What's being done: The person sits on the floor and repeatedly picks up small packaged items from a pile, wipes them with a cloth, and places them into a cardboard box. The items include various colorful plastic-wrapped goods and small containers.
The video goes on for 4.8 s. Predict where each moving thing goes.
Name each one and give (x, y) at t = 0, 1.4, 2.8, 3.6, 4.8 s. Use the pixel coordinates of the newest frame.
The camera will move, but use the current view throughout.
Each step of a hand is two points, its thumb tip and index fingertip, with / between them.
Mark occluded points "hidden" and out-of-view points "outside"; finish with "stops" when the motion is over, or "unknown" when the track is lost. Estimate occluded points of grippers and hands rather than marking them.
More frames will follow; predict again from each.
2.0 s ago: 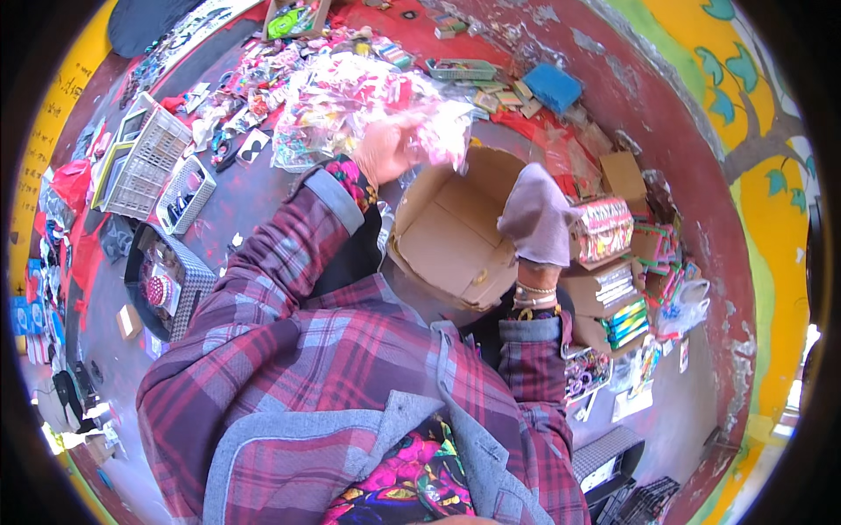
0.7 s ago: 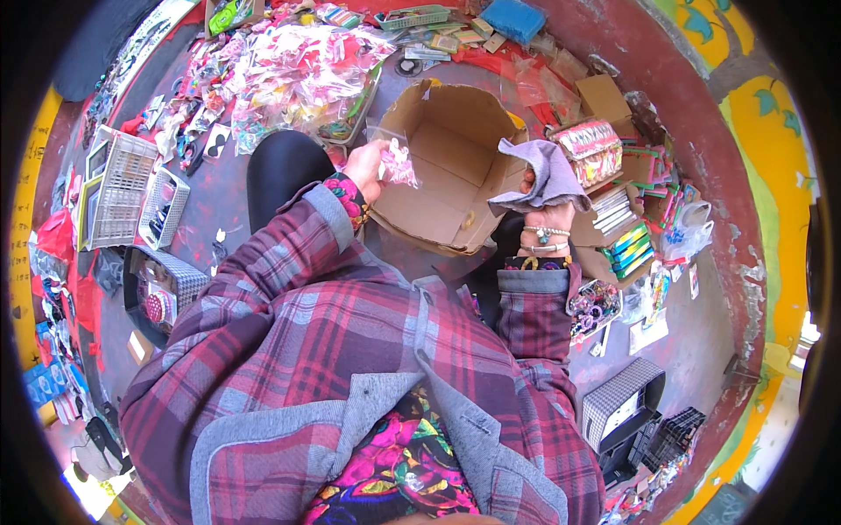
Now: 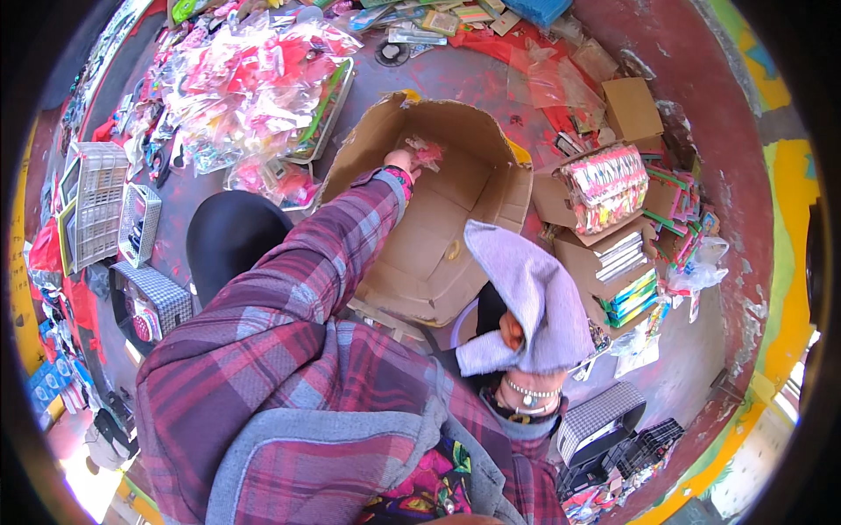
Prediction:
lilac wiping cloth: (532, 299) (525, 269) (424, 284) (461, 282) (550, 320)
clear packet of bright pink accessories: hidden hidden (363, 373) (376, 426) (439, 181)
left hand: (413, 152)/(415, 145) (295, 128)/(262, 103) (399, 293)/(441, 261) (349, 330)/(400, 301) (435, 177)/(441, 170)
right hand: (569, 285)/(531, 274) (569, 271)/(549, 235) (397, 299)/(406, 268) (464, 264)/(460, 235) (592, 312)/(577, 280)

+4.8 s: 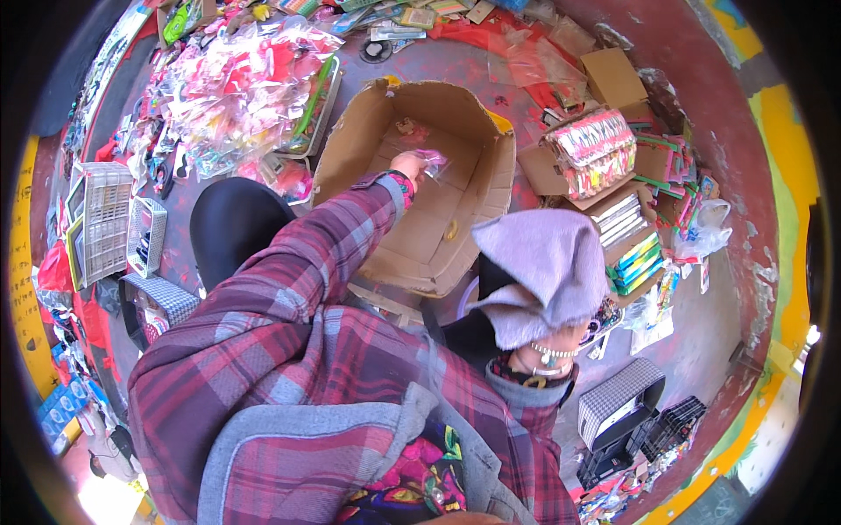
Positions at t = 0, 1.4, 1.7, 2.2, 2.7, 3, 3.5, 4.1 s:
lilac wiping cloth: (545, 272) (538, 250) (539, 242) (517, 219) (510, 220) (514, 209) (424, 227) (482, 237)
clear packet with red flower accessory: hidden hidden hidden hidden (262, 36) (293, 38) (422, 178) (416, 272)
left hand: (425, 161)/(431, 155) (443, 147)/(446, 154) (367, 78)/(362, 78) (310, 64)/(264, 47) (269, 44)/(255, 36) (270, 64)/(292, 40) (396, 211)/(443, 209) (379, 282)/(436, 249)
right hand: (587, 257)/(568, 230) (564, 264)/(557, 226) (474, 261)/(512, 209) (453, 256)/(485, 193) (451, 255)/(487, 188) (457, 235)/(493, 181) (390, 263)/(417, 208) (469, 228)/(456, 191)

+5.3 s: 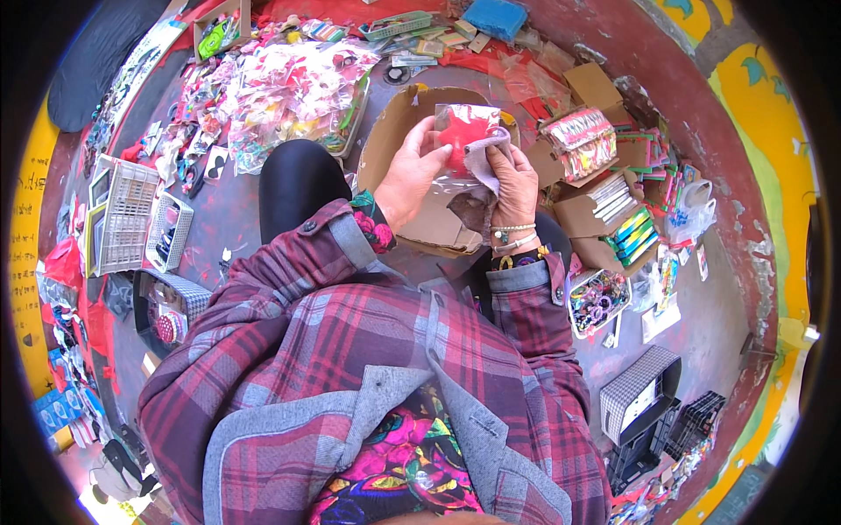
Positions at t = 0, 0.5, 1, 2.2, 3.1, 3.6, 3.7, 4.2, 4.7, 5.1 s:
lilac wiping cloth: (484, 171) (436, 160) (430, 163) (569, 211) (573, 237) (572, 237) (572, 237) (566, 233) (559, 196) (552, 188)
clear packet with red flower accessory: (465, 136) (426, 130) hidden (447, 152) (474, 150) (471, 158) stops
left hand: (446, 142)/(447, 121) (426, 122)/(456, 132) (426, 125)/(462, 128) (443, 167)/(446, 162) (459, 182)/(456, 177) (451, 192)/(448, 186) (456, 193)/(452, 189) (441, 192)/(438, 189) (434, 118)/(432, 120) (291, 75)/(263, 59)
right hand: (493, 145)/(489, 136) (443, 172)/(436, 158) (436, 185)/(435, 144) (604, 205)/(587, 191) (596, 226)/(577, 216) (592, 224)/(573, 214) (591, 223)/(572, 214) (587, 222)/(570, 211) (562, 174)/(577, 156) (583, 159)/(567, 146)

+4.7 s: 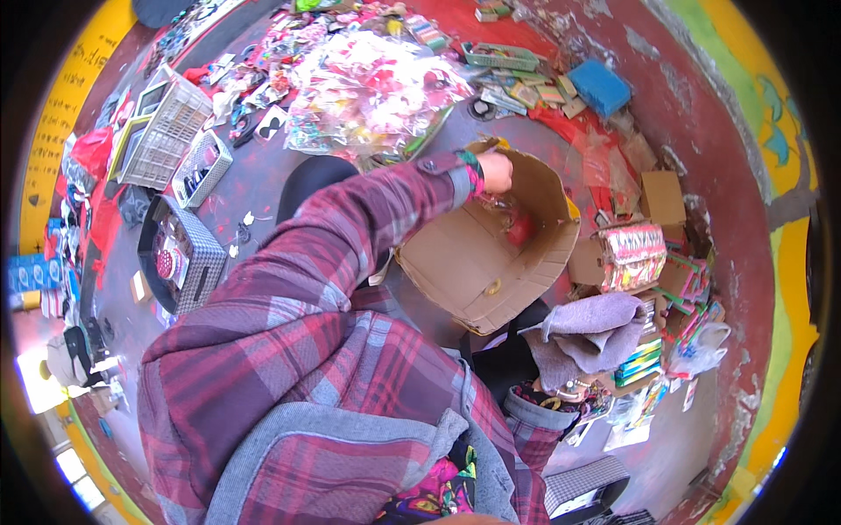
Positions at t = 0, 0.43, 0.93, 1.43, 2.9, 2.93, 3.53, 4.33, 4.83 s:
lilac wiping cloth: (587, 335) (585, 321) (581, 324) (575, 321) (563, 304) (564, 303) (556, 294) (536, 265) (571, 304)
clear packet with orange and purple flowers: hidden hidden (371, 51) (389, 5) (567, 233) (562, 225) (577, 270) (544, 229) (528, 222)
left hand: (506, 182)/(503, 180) (382, 71)/(359, 41) (379, 67)/(376, 46) (369, 18)/(392, 3) (517, 238)/(573, 215) (517, 232)/(570, 207) (544, 244)/(558, 205) (531, 230)/(557, 249) (520, 191)/(547, 211)
right hand: (601, 318)/(623, 302) (627, 310)/(620, 287) (606, 306)/(620, 293) (559, 296)/(614, 294) (602, 298)/(590, 275) (602, 299)/(589, 274) (581, 284)/(581, 273) (535, 282)/(549, 258) (604, 298)/(598, 285)

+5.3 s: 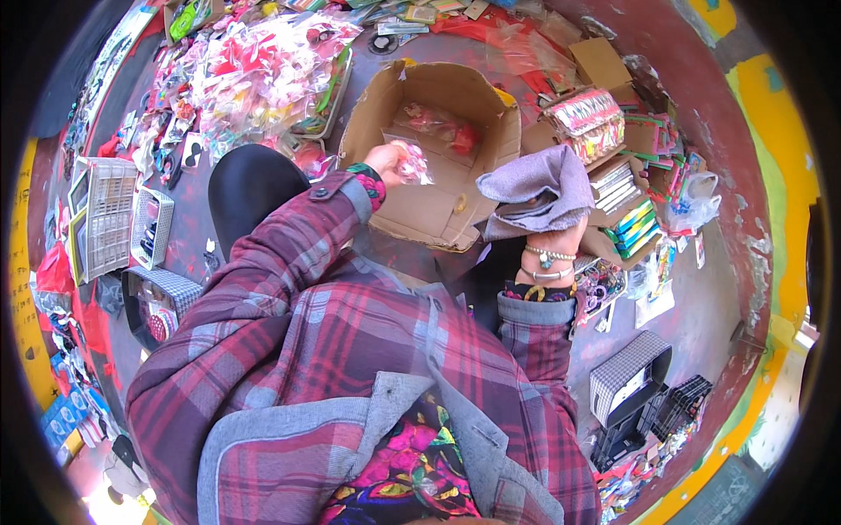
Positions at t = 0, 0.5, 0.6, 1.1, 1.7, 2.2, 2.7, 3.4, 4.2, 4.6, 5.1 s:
lilac wiping cloth: (539, 192) (533, 207) (532, 206) (525, 194) (523, 181) (520, 182) (520, 185) (529, 207) (535, 179) (534, 181) (518, 177)
clear packet with orange and purple flowers: (409, 160) (401, 142) (401, 130) (403, 107) (402, 113) (405, 121) (412, 113) stops
left hand: (409, 156)/(412, 145) (399, 139)/(404, 139) (401, 132)/(403, 132) (398, 122)/(393, 106) (390, 124)/(391, 128) (400, 147)/(397, 151) (410, 132)/(405, 129) (429, 140)/(438, 126) (446, 150)/(455, 139) (432, 89)/(431, 86) (227, 52)/(204, 57)
right hand: (580, 182)/(565, 166) (568, 178)/(534, 176) (567, 175)/(527, 175) (555, 163)/(526, 163) (553, 147)/(515, 148) (555, 151)/(519, 153) (554, 153)/(522, 154) (549, 171)/(533, 170) (549, 169)/(531, 159) (499, 208)/(527, 170) (497, 193)/(518, 164)

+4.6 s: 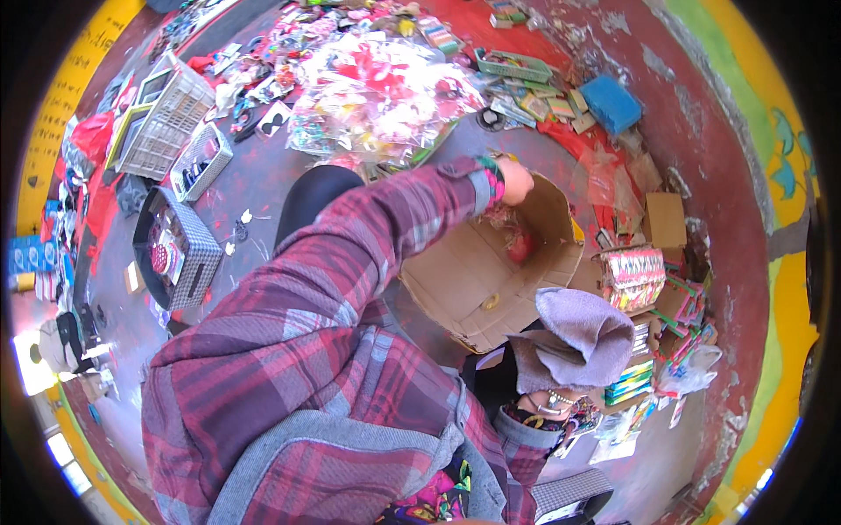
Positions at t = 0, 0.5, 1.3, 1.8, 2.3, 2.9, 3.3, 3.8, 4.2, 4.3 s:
lilac wiping cloth: (576, 340) (565, 329) (555, 323) (559, 311) (564, 323) (560, 307) (562, 310) (601, 351) (590, 351) (588, 352)
clear packet with red hair accessory: hidden (354, 55) (381, 44) (555, 240) (554, 310) (517, 301) (513, 296) (483, 223) (466, 244) (459, 244)
left hand: (520, 195)/(519, 191) (359, 55)/(335, 45) (368, 40)/(369, 37) (536, 219)/(558, 208) (557, 309)/(569, 304) (518, 284)/(537, 287) (523, 278)/(539, 277) (477, 222)/(486, 216) (455, 234)/(455, 234) (449, 235)/(448, 235)
right hand: (537, 348)/(575, 329) (541, 334)/(570, 320) (549, 324)/(567, 311) (541, 289)/(562, 267) (605, 313)/(595, 294) (574, 310)/(576, 282) (602, 309)/(589, 294) (639, 375)/(638, 348) (637, 375)/(634, 351) (635, 373)/(632, 351)

